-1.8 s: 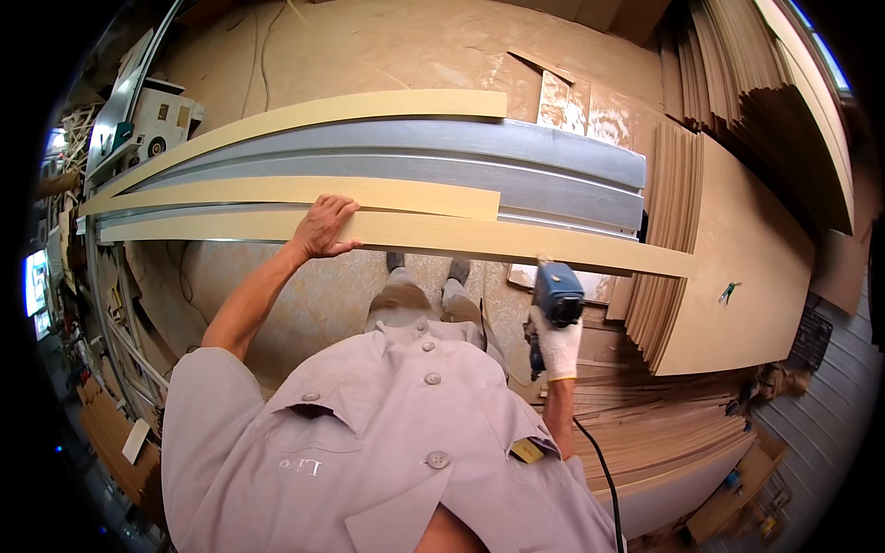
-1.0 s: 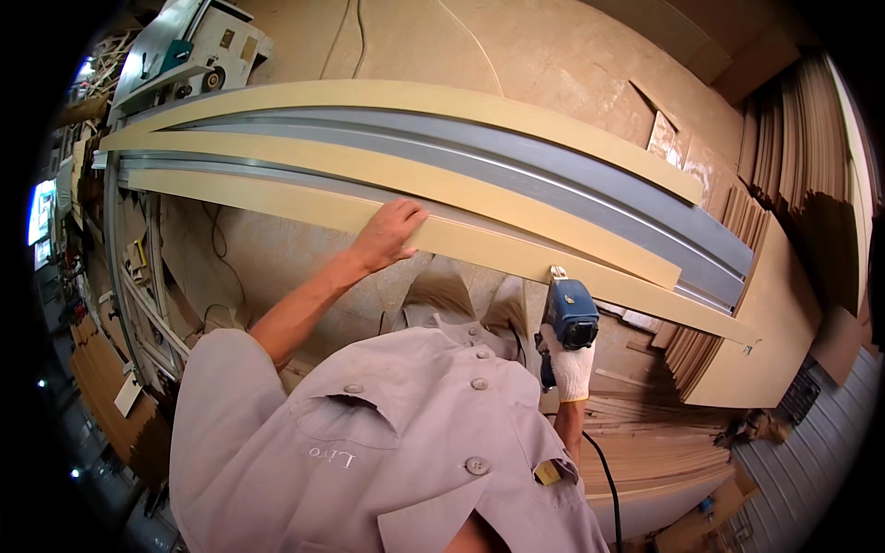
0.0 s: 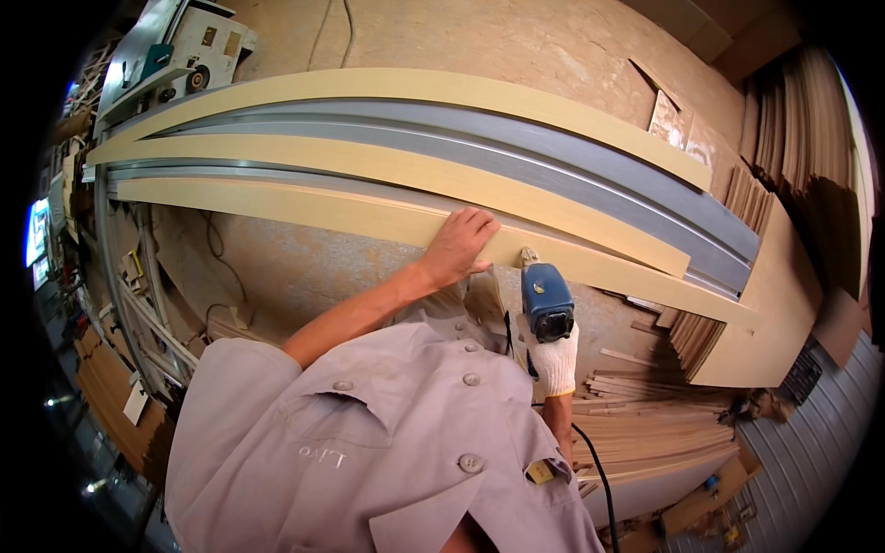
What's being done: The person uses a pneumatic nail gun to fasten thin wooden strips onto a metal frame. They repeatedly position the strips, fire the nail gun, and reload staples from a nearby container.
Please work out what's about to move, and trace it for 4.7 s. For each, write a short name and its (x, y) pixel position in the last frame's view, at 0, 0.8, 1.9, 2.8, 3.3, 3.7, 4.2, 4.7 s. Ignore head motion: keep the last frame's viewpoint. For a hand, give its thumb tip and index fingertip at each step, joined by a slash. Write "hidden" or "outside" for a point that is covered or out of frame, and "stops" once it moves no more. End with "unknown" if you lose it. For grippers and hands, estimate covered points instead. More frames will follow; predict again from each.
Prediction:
blue pneumatic nail gun: (546, 301) (548, 300) (571, 300) (623, 314) (646, 329) (653, 331) (652, 324) (542, 302)
left hand: (487, 265)/(499, 225) (482, 264)/(493, 227) (480, 263)/(495, 227) (466, 256)/(481, 223) (479, 269)/(495, 228) (541, 281)/(560, 248) (433, 250)/(453, 211) (296, 221)/(305, 184)
right hand: (520, 316)/(530, 313) (523, 319)/(535, 309) (547, 315)/(556, 311) (601, 326)/(614, 321) (622, 341)/(638, 332) (626, 343)/(639, 336) (627, 330)/(630, 325) (513, 320)/(528, 312)

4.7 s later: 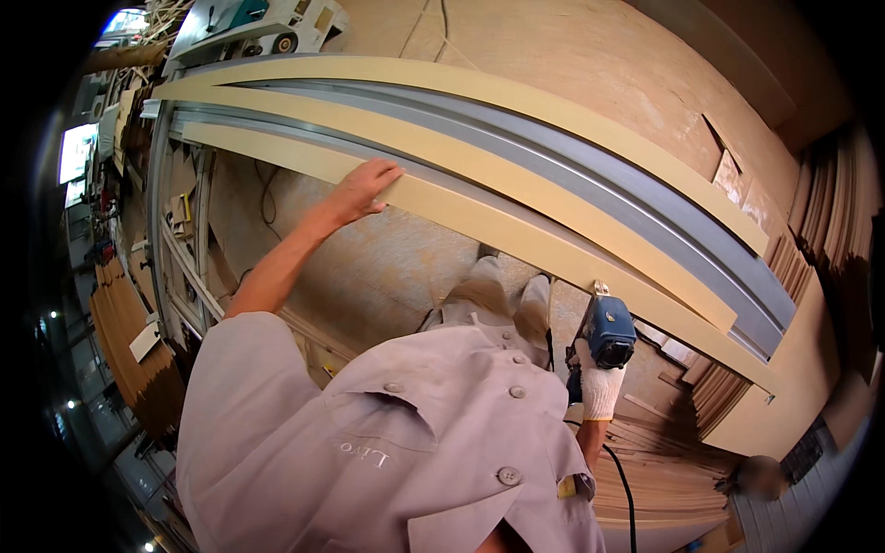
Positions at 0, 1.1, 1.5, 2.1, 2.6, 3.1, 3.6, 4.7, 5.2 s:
blue pneumatic nail gun: (608, 332) (593, 325) (618, 334) (657, 350) (687, 369) (682, 366) (563, 292) (439, 242) (480, 261)
left hand: (381, 206)/(400, 171) (384, 205)/(401, 175) (380, 203)/(398, 173) (366, 197)/(385, 168) (362, 197)/(381, 166) (371, 201)/(389, 168) (392, 209)/(411, 170) (351, 200)/(365, 168) (348, 196)/(361, 165)
right hand: (579, 344)/(593, 339) (566, 337)/(573, 338) (592, 347)/(599, 343) (637, 359)/(638, 362) (667, 377)/(671, 373) (660, 372)/(661, 368) (531, 306)/(548, 299) (409, 257)/(420, 263) (451, 276)/(464, 273)

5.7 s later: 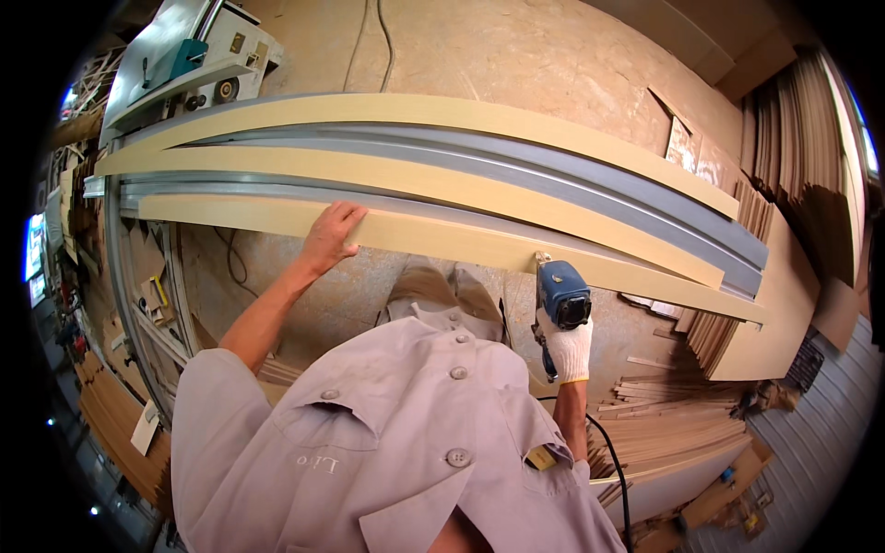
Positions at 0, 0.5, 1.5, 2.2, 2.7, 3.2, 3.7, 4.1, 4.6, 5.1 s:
blue pneumatic nail gun: (563, 293) (602, 297) (482, 285) (558, 295) (596, 304) (569, 304) (441, 283) (344, 271) (316, 259) (355, 262)
left hand: (352, 244)/(364, 210) (347, 243)/(360, 209) (358, 241)/(370, 205) (356, 237)/(368, 201) (350, 237)/(361, 201) (351, 238)/(363, 202) (263, 230)/(267, 198) (233, 231)/(236, 200) stops
right hand: (540, 311)/(549, 307) (581, 313)/(586, 311) (470, 307)/(481, 301) (535, 314)/(540, 311) (578, 317)/(579, 317) (544, 319)/(550, 322) (412, 295)/(428, 296) (319, 284)/(337, 289) (296, 274)/(311, 273) (336, 277)/(350, 269)

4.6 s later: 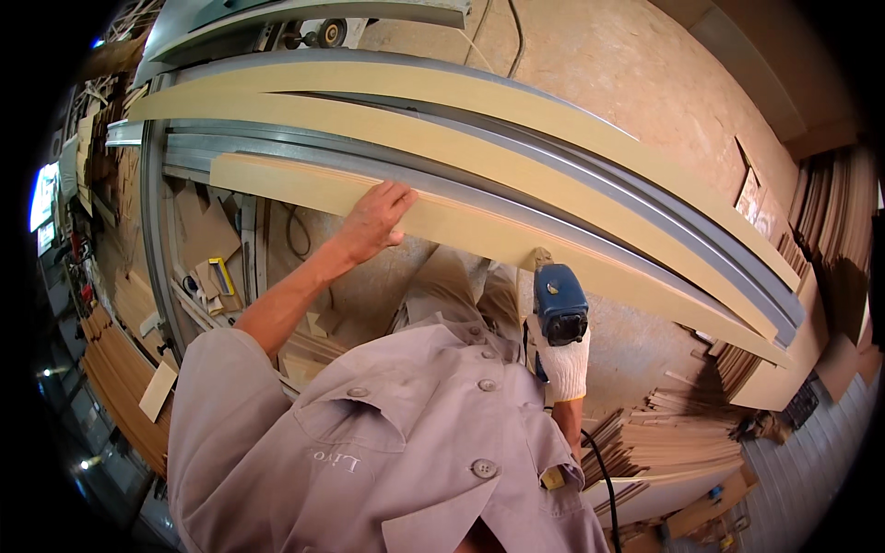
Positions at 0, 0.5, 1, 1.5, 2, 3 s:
blue pneumatic nail gun: (559, 304) (587, 308) (629, 320) (653, 324) (601, 310) (608, 323)
left hand: (394, 234)/(412, 197) (390, 231)/(407, 195) (384, 225)/(401, 190) (378, 222)/(395, 189) (393, 222)/(408, 189) (387, 215)/(405, 182)
right hand: (532, 317)/(544, 316) (564, 321)/(576, 313) (610, 328)/(615, 328) (631, 336)/(640, 327) (574, 326)/(578, 321) (589, 331)/(592, 330)

